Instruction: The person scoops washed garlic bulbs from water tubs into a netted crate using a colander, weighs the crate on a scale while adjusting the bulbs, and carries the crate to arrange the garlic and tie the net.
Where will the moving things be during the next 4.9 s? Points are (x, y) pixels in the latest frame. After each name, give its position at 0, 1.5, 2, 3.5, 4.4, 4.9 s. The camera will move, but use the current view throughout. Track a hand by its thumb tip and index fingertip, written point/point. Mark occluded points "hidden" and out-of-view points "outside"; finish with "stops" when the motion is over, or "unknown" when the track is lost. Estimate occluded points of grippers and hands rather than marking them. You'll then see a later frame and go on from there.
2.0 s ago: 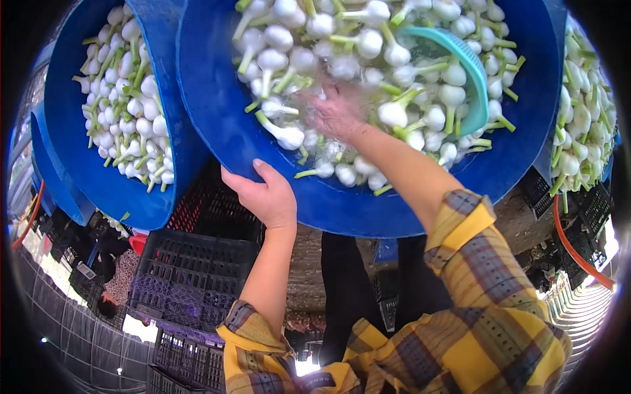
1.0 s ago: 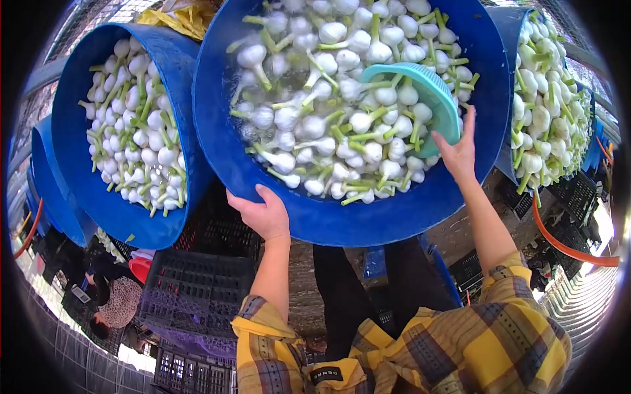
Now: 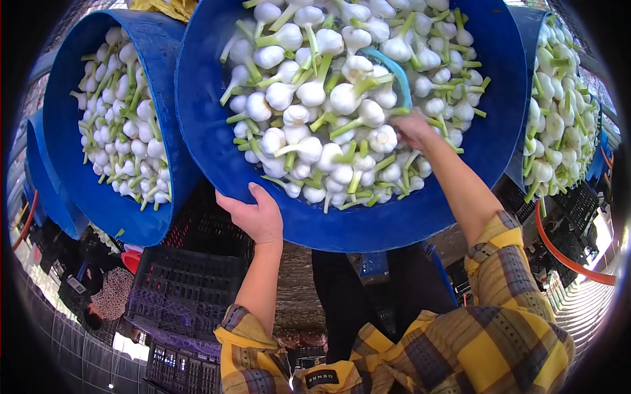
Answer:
teal plastic colander: (370, 91) (430, 164) (382, 286) (159, 376) (390, 114) (357, 117)
left hand: (252, 184)/(220, 180) (227, 358)/(210, 356) (228, 330)/(234, 321) (235, 348)/(229, 337) (246, 323)/(235, 317) (244, 327)/(233, 318)
right hand: (389, 121)/(387, 116) (464, 203)/(457, 186) (447, 319)/(441, 299) (180, 391)/(162, 379) (406, 145)/(424, 120) (371, 137)/(371, 136)

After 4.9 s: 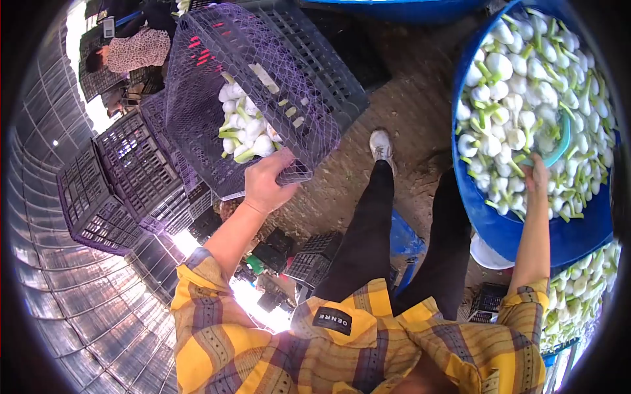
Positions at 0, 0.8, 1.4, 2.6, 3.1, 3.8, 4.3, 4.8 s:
teal plastic colander: (540, 133) (554, 164) (561, 197) (131, 147) (171, 46) (559, 165) (535, 130) (540, 151)
left hand: (293, 179)/(292, 157) (311, 175)/(293, 184) (312, 175)/(296, 163) (312, 190)/(312, 165) (311, 191)/(310, 162) (316, 186)/(317, 158) (319, 171)/(314, 170) (314, 170)/(307, 173)
right hand: (532, 153)/(529, 151) (542, 196)/(539, 187) (545, 235)/(543, 226) (170, 203)/(84, 161) (224, 167)/(233, 50) (549, 202)/(575, 202) (524, 155)/(534, 148) (536, 185)/(534, 177)

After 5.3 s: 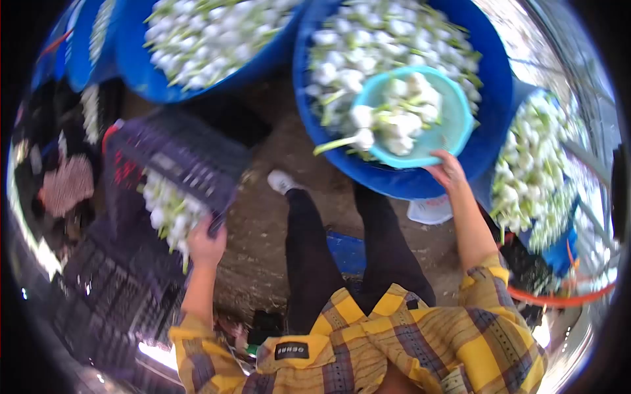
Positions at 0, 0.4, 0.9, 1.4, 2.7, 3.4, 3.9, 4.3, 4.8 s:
teal plastic colander: (412, 116) (446, 121) (444, 135) (319, 103) (127, 181) (244, 25) (397, 74) (365, 93) (342, 108)
left hand: (220, 224)/(215, 215) (203, 244)/(179, 225) (163, 208)/(158, 203) (153, 208)/(153, 204) (157, 296)/(160, 294) (166, 299)/(152, 295) (150, 223)/(139, 212) (150, 276)/(141, 275) (155, 269)/(159, 262)
right hand: (433, 151)/(431, 141) (455, 173)/(454, 164) (444, 218)/(443, 199) (316, 247)/(316, 219) (112, 248)/(80, 233) (219, 197)/(240, 111) (404, 177)/(411, 150) (334, 125)/(328, 128) (154, 248)/(139, 242)

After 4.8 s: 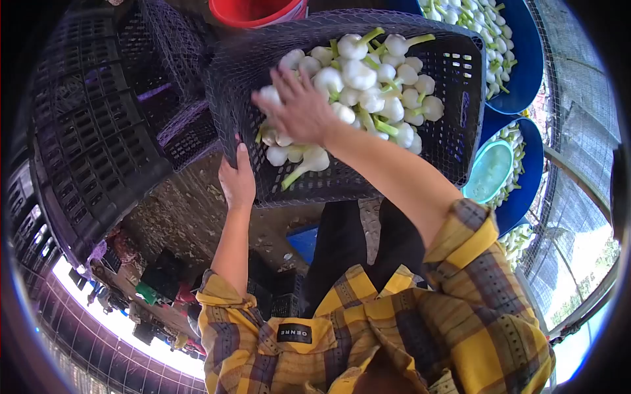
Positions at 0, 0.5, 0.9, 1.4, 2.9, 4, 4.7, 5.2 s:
teal plastic colander: (489, 172) (489, 172) (489, 172) (489, 172) (489, 172) (525, 61) (473, 41) (445, 34)
left hand: (241, 144)/(237, 139) (241, 143)/(237, 139) (240, 145)/(236, 139) (240, 143)/(237, 144) (280, 126)/(260, 102) (363, 31)/(370, 17) (377, 32)/(368, 18) (371, 30)/(369, 15)
right hand: (272, 118)/(257, 89) (393, 118)/(408, 83) (331, 150)/(311, 117) (355, 95)/(366, 59) (473, 194)/(468, 199) (528, 96)/(546, 83) (439, 59)/(437, 58) (452, 57)/(447, 55)

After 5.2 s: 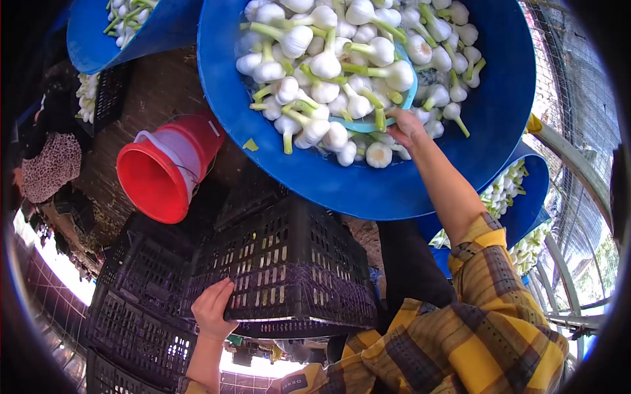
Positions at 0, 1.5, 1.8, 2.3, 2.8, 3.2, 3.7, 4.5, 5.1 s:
teal plastic colander: (363, 79) (407, 266) (336, 317) (279, 317) (245, 342) (248, 353) (364, 280) (375, 90) (341, 88)
left hand: (239, 303)/(230, 286) (239, 281)/(226, 278) (233, 281)/(228, 276) (226, 321)/(213, 320) (234, 308)/(226, 303) (235, 308)/(225, 304) (267, 308)/(245, 304) (228, 293)/(220, 273) (226, 288)/(218, 274)
right hand: (384, 111)/(380, 106) (472, 305)/(465, 298) (411, 350)/(408, 339) (345, 358)/(342, 348) (279, 364)/(251, 373) (290, 378)/outside (433, 325)/(457, 301) (416, 119)/(433, 83) (353, 104)/(352, 102)

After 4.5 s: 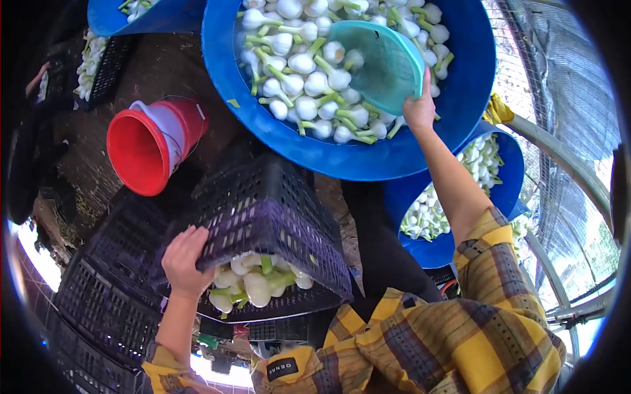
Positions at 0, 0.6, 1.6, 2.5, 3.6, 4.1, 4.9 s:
teal plastic colander: (377, 66) (340, 68) (371, 72) (235, 329) (380, 252) (447, 178) (426, 88)
left hand: (211, 256)/(204, 231) (209, 247)/(202, 231) (200, 263)/(189, 236) (193, 294)/(180, 286) (217, 297)/(197, 286) (204, 256)/(203, 250) (203, 242)/(193, 218)
right hand: (412, 97)/(429, 66) (350, 82)/(349, 81) (408, 125)/(401, 109) (317, 364)/(308, 356) (413, 304)/(433, 284) (463, 249)/(481, 220) (459, 119)/(480, 93)

